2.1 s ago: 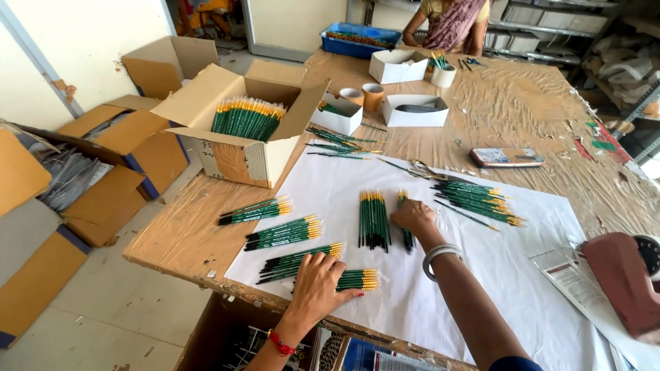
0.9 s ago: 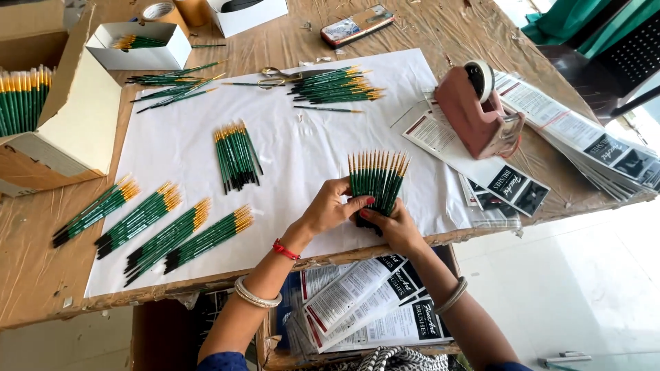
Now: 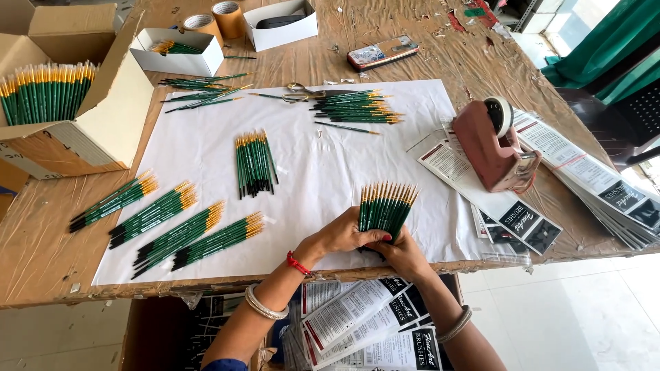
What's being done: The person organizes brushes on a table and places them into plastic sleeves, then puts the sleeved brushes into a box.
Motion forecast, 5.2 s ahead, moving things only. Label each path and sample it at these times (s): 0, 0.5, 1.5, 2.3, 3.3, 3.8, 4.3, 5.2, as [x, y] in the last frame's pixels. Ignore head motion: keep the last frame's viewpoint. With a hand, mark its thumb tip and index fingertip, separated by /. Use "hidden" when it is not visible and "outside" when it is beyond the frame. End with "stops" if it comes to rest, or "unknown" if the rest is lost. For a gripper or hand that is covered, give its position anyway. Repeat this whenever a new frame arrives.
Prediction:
bunch of green paintbrushes: [383, 215] [385, 215] [383, 211] [350, 207] [274, 226] [269, 230] [269, 229] [264, 234]
bunch of green paintbrushes: [262, 163] [262, 163] [262, 163] [262, 163] [262, 163] [262, 163] [267, 147] [381, 214]
left hand: [388, 237]/[387, 231] [369, 200]/[365, 194] [385, 199]/[383, 196] [367, 189]/[370, 195] [301, 230]/[272, 219] [301, 235]/[275, 219] [293, 227]/[274, 217] [386, 226]/[395, 221]
right hand: [369, 241]/[365, 235] [367, 238]/[362, 230] [372, 237]/[365, 228] [365, 238]/[356, 224] [377, 209]/[371, 221] [286, 155]/[295, 155] [278, 150]/[288, 146] [368, 237]/[362, 234]

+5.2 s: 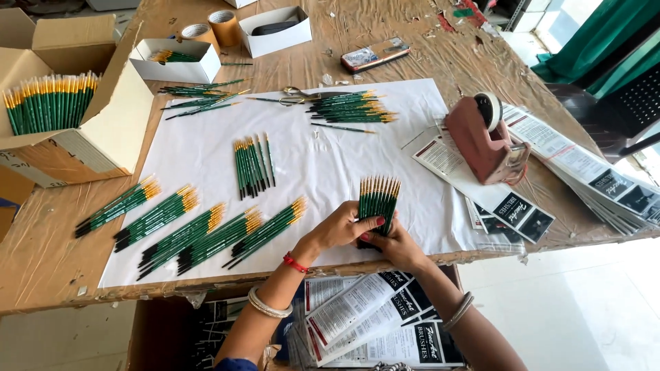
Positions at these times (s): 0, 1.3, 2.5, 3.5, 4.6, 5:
bunch of green paintbrushes: [376, 210] [377, 214] [375, 215] [371, 219] [312, 232] [289, 235]
left hand: [381, 221]/[390, 217] [363, 203]/[361, 197] [376, 202]/[370, 202] [387, 216]/[381, 214] [336, 242]/[313, 225] [322, 240]/[313, 225]
right hand: [365, 234]/[359, 233] [360, 237]/[351, 230] [366, 239]/[356, 228] [366, 245]/[356, 239] [305, 181]/[310, 183] [232, 165]/[262, 155]

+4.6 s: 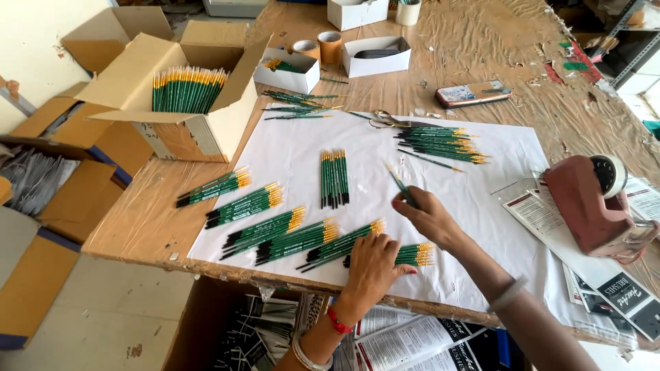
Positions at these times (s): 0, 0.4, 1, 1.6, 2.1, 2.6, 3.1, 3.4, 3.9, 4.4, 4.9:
bunch of green paintbrushes: [396, 256] [362, 246] [379, 245] [421, 267] stops
bunch of green paintbrushes: [334, 178] [333, 181] [417, 159] [464, 256] stops
single green paintbrush: hidden hidden hidden hidden hidden hidden hidden hidden hidden [414, 209] [434, 231]
left hand: [416, 271]/[395, 248] [400, 265]/[394, 248] [401, 252]/[393, 234] [469, 274]/[473, 271] [479, 287]/[476, 275] [467, 279]/[467, 278] [470, 282]/[472, 280] [477, 276]/[470, 277] [476, 259]/[475, 258] [449, 212]/[453, 206] [465, 239]/[464, 236]
right hand: [395, 203]/[398, 206] [320, 172]/[347, 168] [410, 177]/[412, 164] [445, 281]/[440, 277] [441, 286]/[438, 278] [445, 284]/[441, 277] [443, 286]/[440, 272] [441, 285]/[436, 284] stops

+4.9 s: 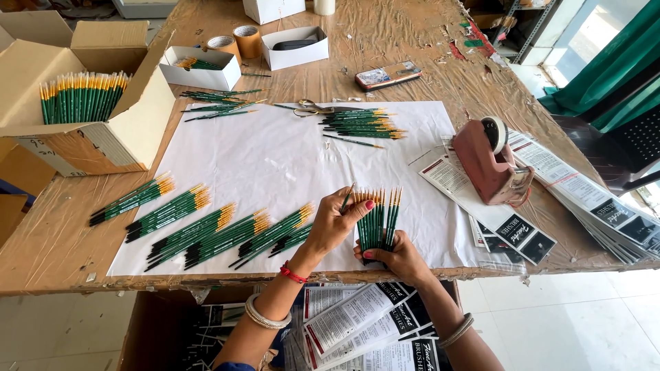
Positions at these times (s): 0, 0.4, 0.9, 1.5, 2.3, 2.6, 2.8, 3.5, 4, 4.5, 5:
single green paintbrush: [345, 202] [344, 201] [342, 201] [343, 206] [332, 175] [362, 217] [374, 154] hidden hidden hidden hidden
left hand: [371, 204]/[373, 203] [373, 207]/[370, 206] [377, 209]/[370, 205] [380, 211]/[364, 210] [335, 178]/[343, 174] [359, 207]/[360, 208] [363, 154]/[370, 144] [395, 245]/[393, 238] [387, 240]/[394, 234] [384, 231]/[388, 220] [365, 205]/[366, 202]
right hand: [365, 253]/[358, 248] [367, 251]/[358, 245] [368, 249]/[356, 240] [369, 250]/[357, 241] [367, 250]/[357, 241] [367, 251]/[357, 246] [368, 248]/[359, 249] [368, 249]/[366, 240] [366, 250]/[366, 235] [363, 252]/[358, 248] [364, 250]/[358, 246]

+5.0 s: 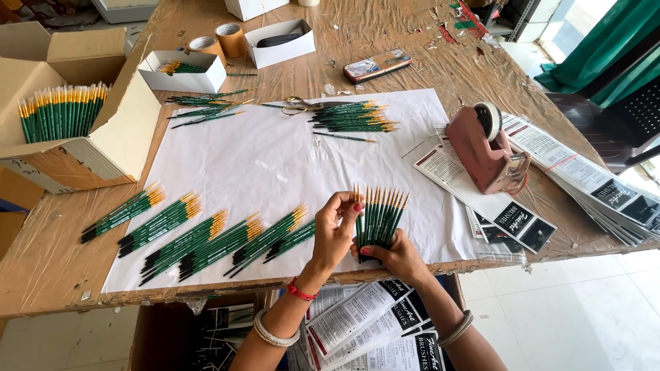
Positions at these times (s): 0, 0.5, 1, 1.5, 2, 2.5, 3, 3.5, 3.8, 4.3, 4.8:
bunch of green paintbrushes: [378, 222] [378, 223] [377, 223] [371, 222] [357, 219] [348, 224] [346, 241] [344, 234] [334, 235] [463, 291] [442, 193]
pair of green paintbrushes: hidden hidden hidden hidden hidden [394, 231] [396, 191] [394, 168] [414, 164] stops
left hand: [361, 204]/[362, 200] [373, 205]/[371, 208] [379, 210]/[375, 209] [366, 201]/[371, 203] [366, 205]/[370, 206] [358, 211]/[366, 213] [363, 233]/[352, 256] [360, 230]/[348, 259] [355, 227]/[361, 248] [426, 344]/[442, 355] outside
right hand: [363, 248]/[356, 244] [366, 247]/[358, 238] [368, 250]/[361, 241] [368, 248]/[360, 240] [368, 252]/[358, 244] [369, 250]/[361, 240] [403, 208]/[389, 204] [388, 195]/[394, 182] [388, 290]/[364, 272] [477, 307]/[475, 313] [422, 191]/[422, 218]

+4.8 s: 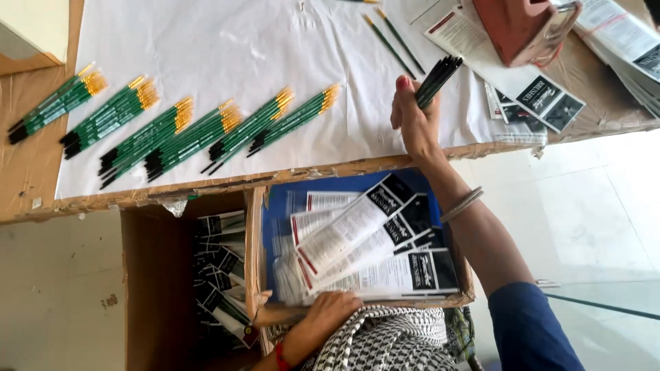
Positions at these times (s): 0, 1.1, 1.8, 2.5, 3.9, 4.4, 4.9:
bunch of green paintbrushes: [431, 88] [554, 264] [608, 252] [658, 103] [529, 234] [460, 214] [522, 195]
printed plastic brush sleeve: hidden [622, 39] [584, 42] outside [477, 237] [408, 267] [412, 281]
left hand: [340, 315]/[353, 303] [588, 105]/[582, 108] [648, 99]/[643, 89] outside [433, 274]/[445, 251] [413, 239]/[414, 206] [395, 242]/[410, 219]
right hand: [409, 85]/[407, 120] [566, 245]/[548, 270] [614, 230]/[592, 254] [652, 96]/[645, 109] [483, 231]/[475, 224] [424, 219]/[415, 207] [471, 195]/[450, 202]

